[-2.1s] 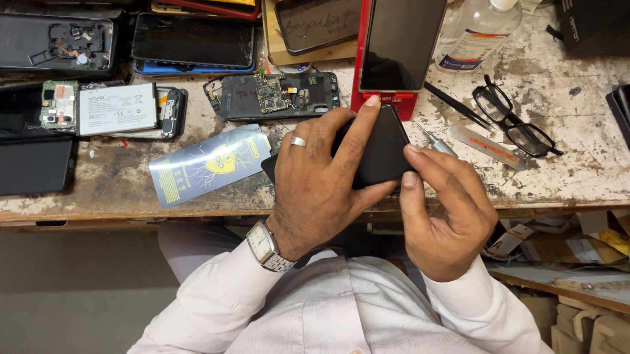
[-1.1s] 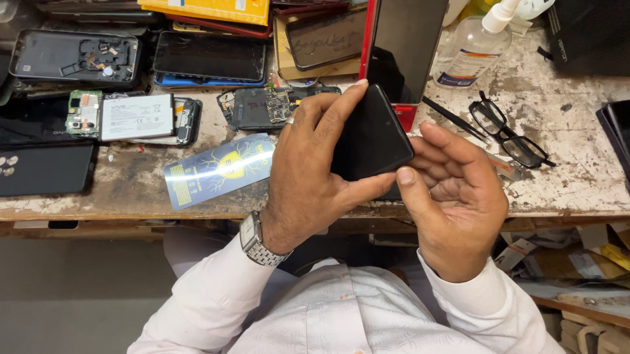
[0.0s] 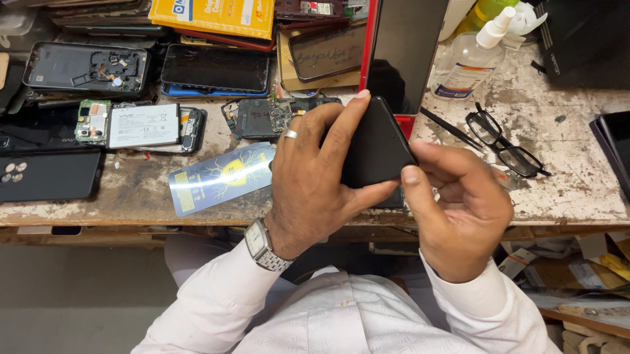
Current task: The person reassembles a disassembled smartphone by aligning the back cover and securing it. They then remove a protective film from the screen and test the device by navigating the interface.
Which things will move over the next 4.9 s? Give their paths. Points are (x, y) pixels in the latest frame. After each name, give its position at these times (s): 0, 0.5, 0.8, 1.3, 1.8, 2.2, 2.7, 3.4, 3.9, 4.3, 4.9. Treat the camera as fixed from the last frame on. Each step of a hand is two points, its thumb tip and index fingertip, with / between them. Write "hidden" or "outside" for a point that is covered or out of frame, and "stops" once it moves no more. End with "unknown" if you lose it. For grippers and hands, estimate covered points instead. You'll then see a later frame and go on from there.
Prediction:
black smartphone: (368, 149) (369, 152) (369, 153) (376, 160) (380, 160) (381, 162) (381, 162) stops
left hand: (394, 185)/(361, 94) (393, 185)/(365, 100) (392, 186)/(367, 101) (399, 186)/(382, 110) stops
right hand: (410, 170)/(419, 148) (406, 166)/(409, 153) (406, 171)/(408, 160) (414, 159)/(414, 143) (415, 159)/(415, 146) (430, 151)/(420, 153) (421, 155)/(420, 149) (402, 163)/(413, 146) (421, 156)/(416, 148) (413, 159)/(415, 147) (401, 163)/(412, 152)

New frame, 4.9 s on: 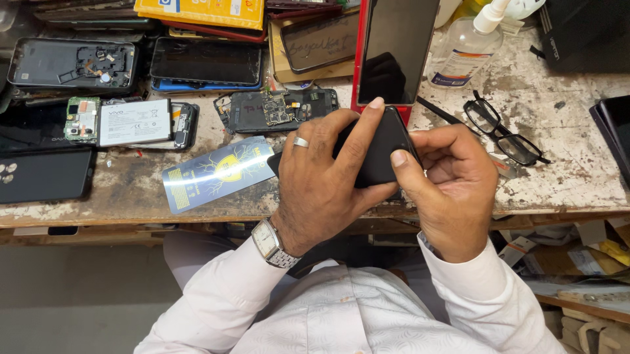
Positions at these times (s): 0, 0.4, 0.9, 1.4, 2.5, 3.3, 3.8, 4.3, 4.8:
black smartphone: (374, 157) (372, 150) (370, 145) (369, 141) (365, 137) (366, 145) (344, 172) (338, 177) (343, 179)
left hand: (396, 182)/(378, 105) (394, 176)/(372, 97) (391, 167)/(370, 92) (392, 162)/(364, 85) (390, 162)/(358, 82) (340, 128)/(333, 80) (293, 133)/(371, 135) (293, 147)/(362, 145) (300, 152)/(366, 146)
right hand: (398, 154)/(409, 143) (398, 149)/(420, 138) (399, 144)/(406, 139) (395, 153)/(408, 136) (397, 155)/(428, 126) (422, 132)/(426, 104) (383, 134)/(386, 97) (372, 135)/(381, 118) (380, 133)/(387, 122)

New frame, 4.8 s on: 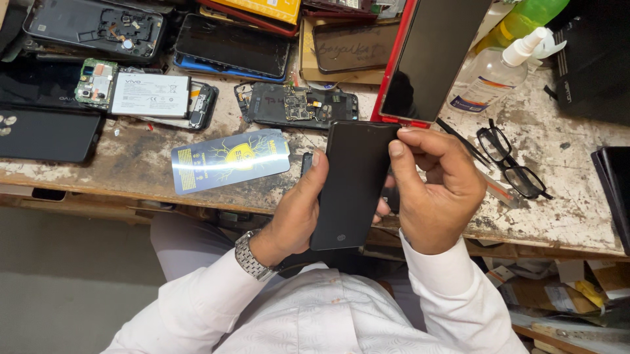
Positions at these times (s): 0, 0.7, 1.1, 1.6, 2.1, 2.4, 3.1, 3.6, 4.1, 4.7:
black smartphone: (352, 185) (353, 187) (353, 187) (357, 188) (363, 188) (366, 189) (359, 190) (359, 190) (356, 195) (354, 200)
clear protective screen film: hidden hidden hidden hidden hidden hidden (397, 139) (392, 142) (375, 152) (369, 161)
left hand: (314, 151)/(378, 156) (313, 155)/(378, 160) (314, 154)/(379, 161) (317, 158)/(379, 162) (339, 172)/(385, 161) (344, 176)/(385, 157) (330, 158)/(385, 174) (325, 152)/(385, 164) (321, 146)/(383, 179) (327, 155)/(381, 189)
right hand: (396, 146)/(406, 136) (394, 151)/(404, 135) (396, 151)/(406, 138) (401, 147)/(420, 140) (417, 144)/(429, 140) (417, 145)/(429, 143) (402, 159)/(429, 142) (396, 152)/(403, 151) (383, 169)/(390, 169) (381, 184)/(383, 182)

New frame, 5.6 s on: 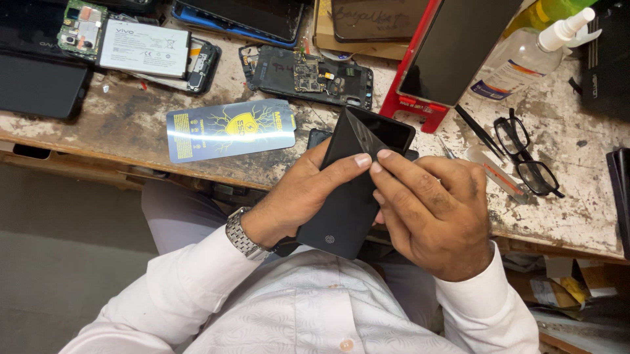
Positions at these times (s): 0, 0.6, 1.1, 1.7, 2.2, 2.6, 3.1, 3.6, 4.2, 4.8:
black smartphone: (352, 187) (353, 192) (354, 197) (356, 199) (357, 193) (348, 182) (308, 161) (307, 164) (318, 165) (319, 171)
clear protective screen film: (366, 140) (377, 156) (386, 163) (389, 166) (385, 158) (374, 144) (325, 119) (322, 120) (334, 123) (337, 131)
left hand: (361, 157)/(373, 158) (364, 165)/(383, 162) (369, 176)/(385, 168) (371, 180)/(388, 171) (367, 172)/(384, 163) (356, 157)/(373, 146) (307, 133)/(327, 125) (307, 137)/(325, 130) (319, 140)/(339, 134) (320, 149)/(335, 139)
right hand: (378, 192)/(375, 171) (421, 160)/(430, 139) (406, 144)/(399, 132) (403, 146)/(397, 135) (429, 148)/(417, 122) (463, 159)/(464, 147) (463, 175)/(468, 169) (451, 172)/(455, 166) (447, 173)/(450, 166) (460, 174)/(466, 168)

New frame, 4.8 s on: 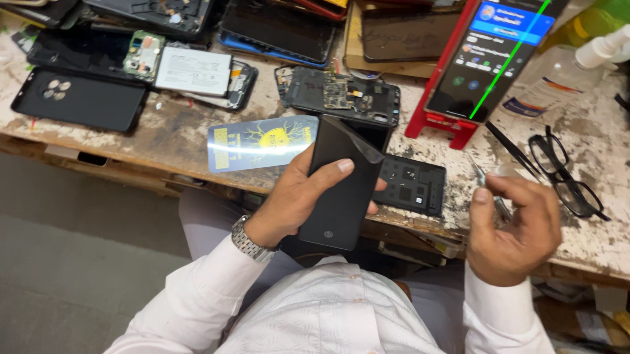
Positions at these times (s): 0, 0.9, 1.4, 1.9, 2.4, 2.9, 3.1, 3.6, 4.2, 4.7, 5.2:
black smartphone: (344, 184) (323, 187) (313, 195) (318, 200) (336, 191) (347, 186) (349, 185) (344, 184) (344, 187) (372, 209) (374, 219)
clear protective screen film: (362, 146) (336, 148) (333, 163) (329, 177) (355, 155) (370, 152) (373, 150) (367, 150) (366, 153) (398, 180) (398, 184)
left hand: (345, 162)/(360, 153) (323, 166)/(339, 159) (316, 180)/(329, 171) (322, 184)/(341, 173) (336, 174)/(351, 167) (350, 172)/(362, 163) (353, 171)/(367, 160) (350, 169)/(364, 157) (347, 172)/(361, 163) (375, 198)/(390, 189) (389, 217)/(403, 196)
right hand: (490, 193)/(497, 186) outside unknown

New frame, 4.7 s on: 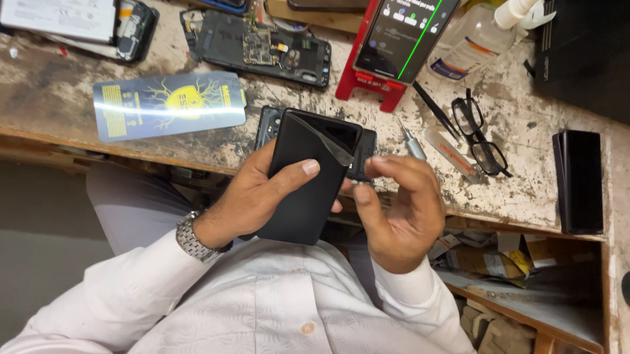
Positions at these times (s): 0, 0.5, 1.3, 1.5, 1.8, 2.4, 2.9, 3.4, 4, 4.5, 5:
black smartphone: (307, 178) (310, 188) (312, 190) (312, 182) (305, 175) (302, 175) (296, 163) (289, 118) (287, 122) (291, 135) (295, 126)
clear protective screen film: (332, 147) (331, 151) (318, 158) (315, 155) (312, 147) (313, 149) (306, 137) (279, 82) (282, 87) (288, 96) (297, 88)
left hand: (309, 167)/(325, 156) (324, 185)/(338, 163) (322, 179)/(335, 169) (319, 175)/(332, 163) (315, 156)/(328, 152) (310, 156)/(327, 144) (300, 141)/(318, 127) (272, 90)/(299, 75) (252, 86)/(306, 86) (255, 89)/(318, 94) (238, 74)/(319, 74)
right hand: (356, 183)/(376, 162) (335, 163)/(347, 148) (329, 171)/(330, 165) (331, 171)/(324, 162) (339, 176)/(338, 174) (360, 177)/(377, 167) (364, 176)/(379, 167) (308, 192)/(334, 158) (361, 161)/(364, 131) (353, 158)/(338, 132) (365, 165)/(353, 133)

